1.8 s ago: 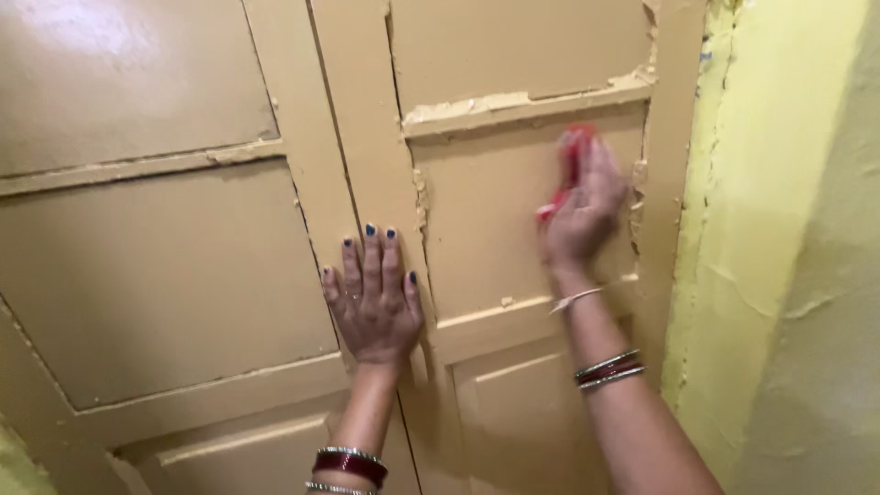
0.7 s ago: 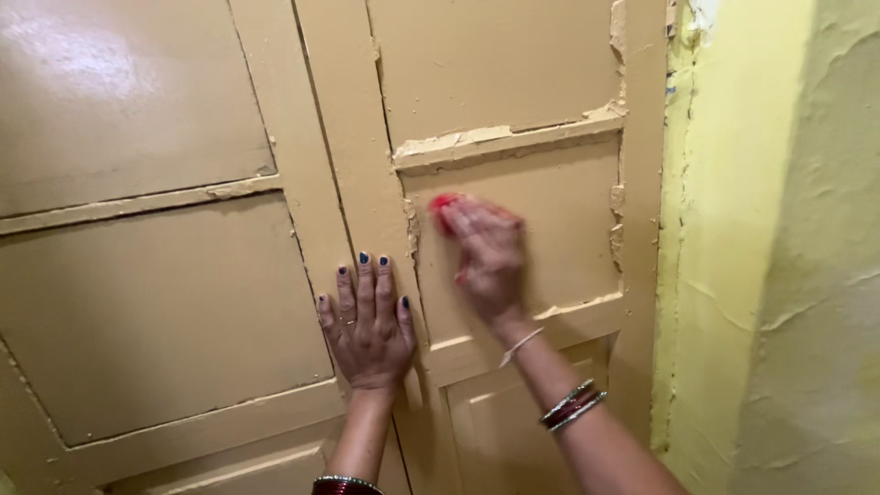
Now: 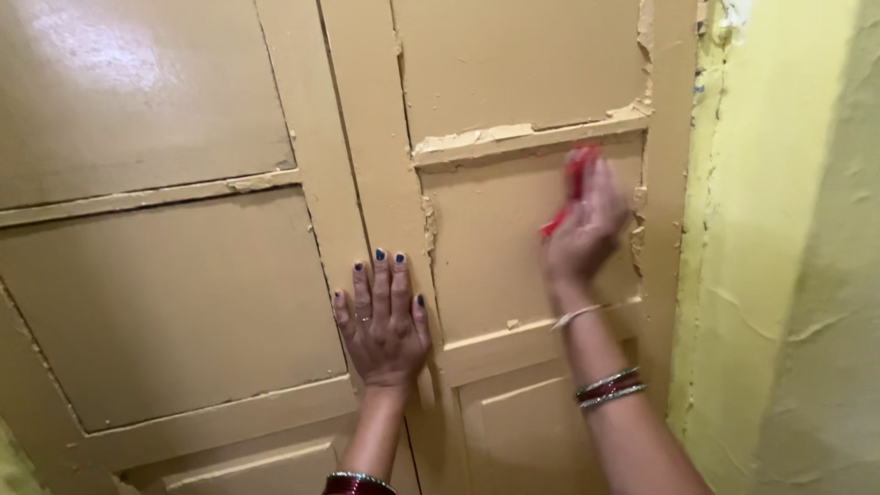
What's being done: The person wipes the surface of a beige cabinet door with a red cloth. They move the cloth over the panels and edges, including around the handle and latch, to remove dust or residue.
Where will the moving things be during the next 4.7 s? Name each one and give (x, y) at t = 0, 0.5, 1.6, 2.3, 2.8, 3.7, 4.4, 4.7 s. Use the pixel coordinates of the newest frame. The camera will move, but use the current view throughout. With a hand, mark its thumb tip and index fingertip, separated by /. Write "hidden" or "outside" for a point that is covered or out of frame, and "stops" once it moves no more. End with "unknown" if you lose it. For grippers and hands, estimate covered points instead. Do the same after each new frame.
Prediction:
red cloth: (575, 179) (507, 202) (601, 242) (546, 169) (475, 164) (481, 334) (447, 350) (597, 325)
right hand: (578, 191)/(591, 155) (531, 224)/(518, 189) (610, 253)/(616, 218) (550, 204)/(555, 161) (496, 195)/(478, 158) (487, 343)/(479, 330) (460, 373)/(451, 350) (597, 334)/(602, 304)

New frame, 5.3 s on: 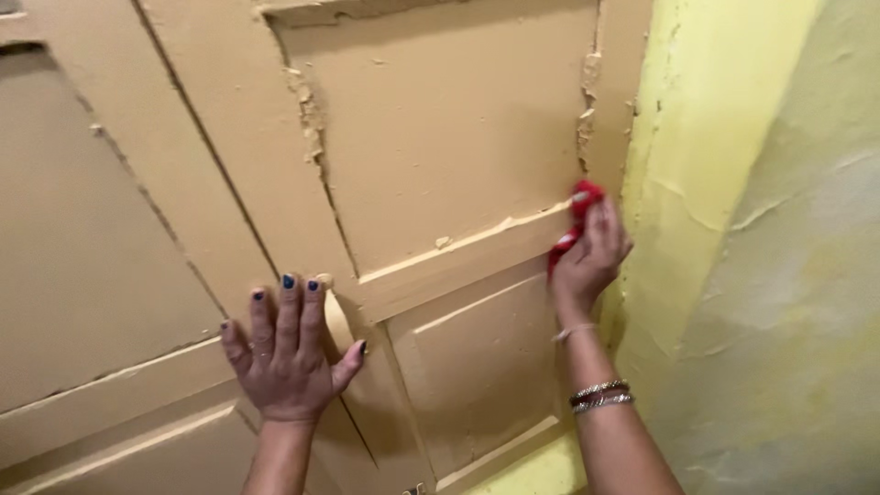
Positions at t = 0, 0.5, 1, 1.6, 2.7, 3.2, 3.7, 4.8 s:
red cloth: (577, 216) (431, 278) (448, 262) (505, 244) (537, 148) (466, 129) (345, 151) (466, 61)
left hand: (360, 336)/(313, 280) (367, 331)/(316, 277) (366, 329)/(318, 276) (366, 330)/(318, 275) (295, 231)/(236, 153) (294, 232)/(236, 158) (294, 236)/(238, 165) (298, 237)/(247, 160)
right hand: (593, 227)/(593, 192) (433, 304)/(428, 280) (450, 301)/(446, 264) (488, 276)/(512, 245) (546, 154)/(550, 118) (473, 156)/(471, 126) (372, 189)/(357, 156) (475, 100)/(473, 57)

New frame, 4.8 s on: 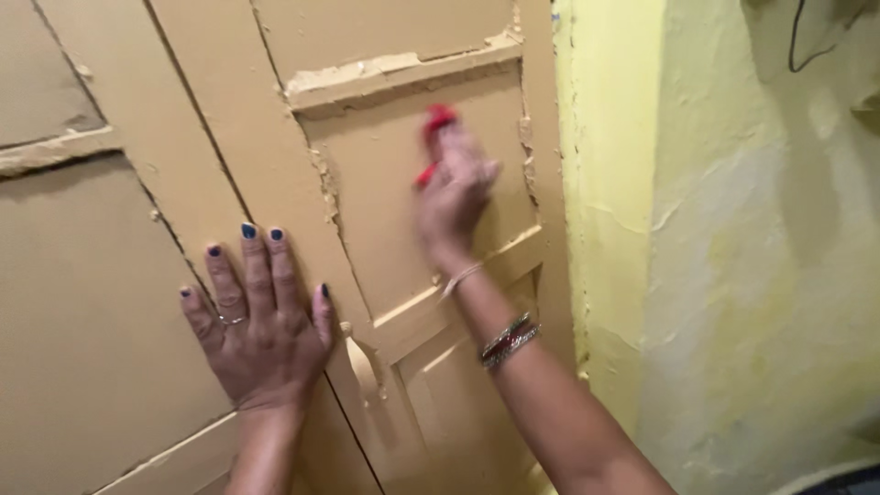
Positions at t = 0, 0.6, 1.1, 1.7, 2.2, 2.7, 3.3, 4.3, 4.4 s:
red cloth: (435, 133) (386, 117) (446, 146) outside (324, 294) (361, 398) (349, 354) (336, 323) (336, 326)
left hand: (315, 292)/(269, 229) (315, 289)/(269, 233) (313, 288)/(267, 232) (329, 355)/(246, 320) (372, 396)/(269, 334) (368, 396)/(305, 345) (351, 388)/(305, 347) (358, 397)/(307, 348) (347, 394)/(308, 348)
right hand: (445, 161)/(439, 130) (400, 152)/(392, 121) (458, 165)/(463, 144) outside (353, 314)/(324, 296) (365, 413)/(351, 387) (368, 375)/(348, 343) (356, 347)/(343, 316) (356, 351)/(342, 320)

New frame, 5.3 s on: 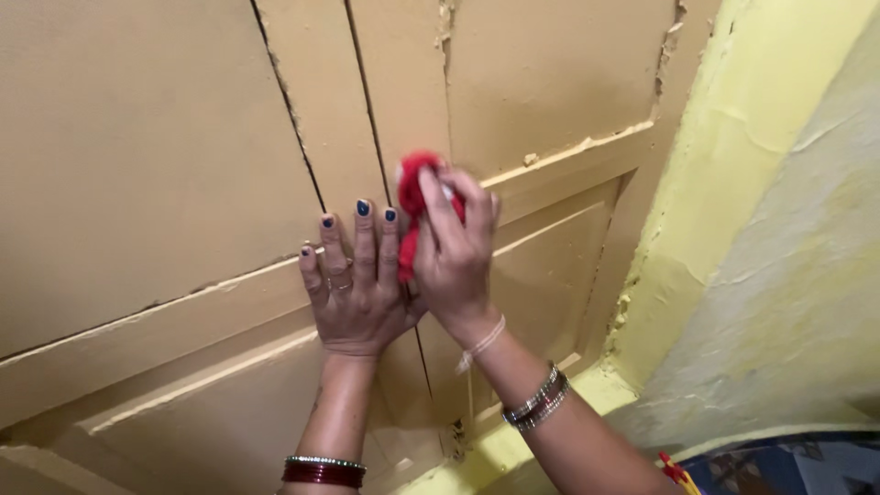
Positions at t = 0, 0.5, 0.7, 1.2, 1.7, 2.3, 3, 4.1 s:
red cloth: (414, 193) (419, 204) (423, 244) (420, 225) (410, 211) (458, 276) (467, 314) (388, 279)
left hand: (428, 272)/(386, 212) (423, 266)/(385, 211) (413, 260)/(383, 209) (418, 267)/(384, 214) (428, 280)/(384, 220) (434, 274)/(387, 219) (438, 275)/(387, 219) (403, 292)/(405, 267)
right hand: (429, 223)/(428, 185) (429, 231)/(431, 188) (431, 265)/(433, 227) (434, 251)/(429, 214) (432, 235)/(424, 202) (454, 291)/(447, 266) (476, 313)/(480, 282) (439, 238)/(434, 236)

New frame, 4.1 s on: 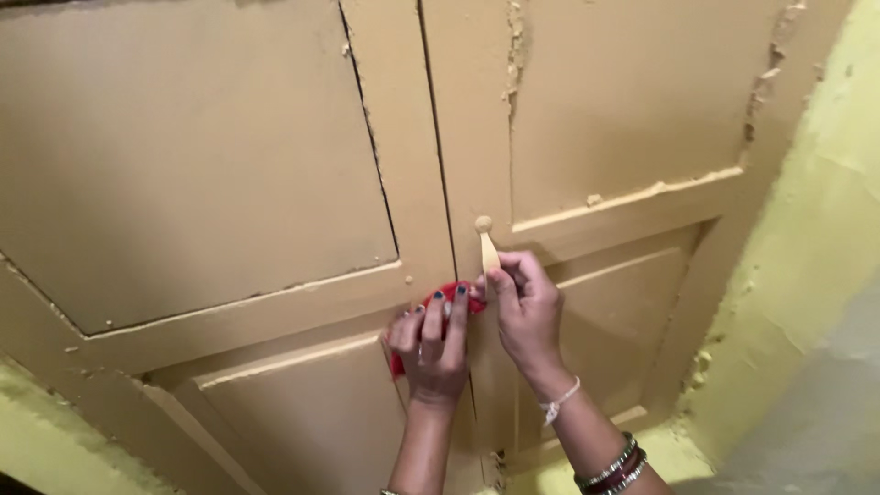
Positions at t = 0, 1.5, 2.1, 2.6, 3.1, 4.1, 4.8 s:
red cloth: (443, 298) (422, 93) (435, 26) (458, 22) (461, 236) outside outside
left hand: (455, 312)/(459, 290) (431, 135)/(432, 86) (441, 63)/(443, 17) (452, 44)/(466, 14) (464, 265)/(485, 231) outside (6, 193)/outside
right hand: (494, 267)/(490, 264) (492, 280)/(489, 255) (494, 283)/(487, 257) (496, 287)/(487, 262) (509, 270)/(513, 249) (399, 125)/(400, 43) (390, 133)/(408, 50)

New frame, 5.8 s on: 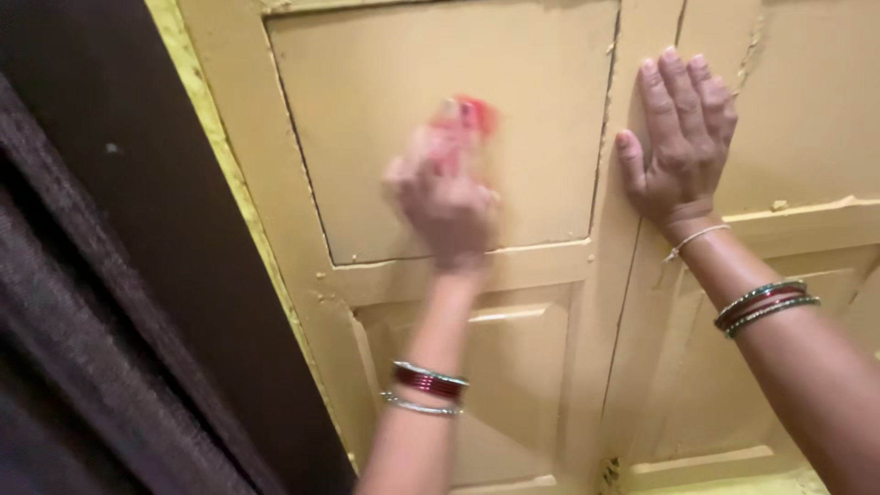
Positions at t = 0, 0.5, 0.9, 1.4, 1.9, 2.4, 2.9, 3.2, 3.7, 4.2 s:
red cloth: (465, 127) (561, 172) (358, 24) (396, 36) (560, 186) (551, 134) (346, 36) (591, 128) (374, 268) (536, 256)
left hand: (449, 145)/(441, 112) (561, 172)/(559, 135) (372, 59)/(340, 18) (416, 73)/(396, 19) (561, 186)/(570, 149) (545, 160)/(552, 119) (367, 48)/(336, 7) (599, 146)/(606, 99) (382, 268)/(375, 254) (526, 269)/(514, 258)
right hand: (623, 129)/(648, 66) (625, 127)/(649, 68) (630, 127)/(651, 72) (641, 128)/(658, 72) (643, 125)/(658, 68) (643, 125)/(658, 69) (643, 128)/(656, 74) (641, 127)/(655, 75) (649, 151)/(657, 102) (637, 253)/(650, 213)

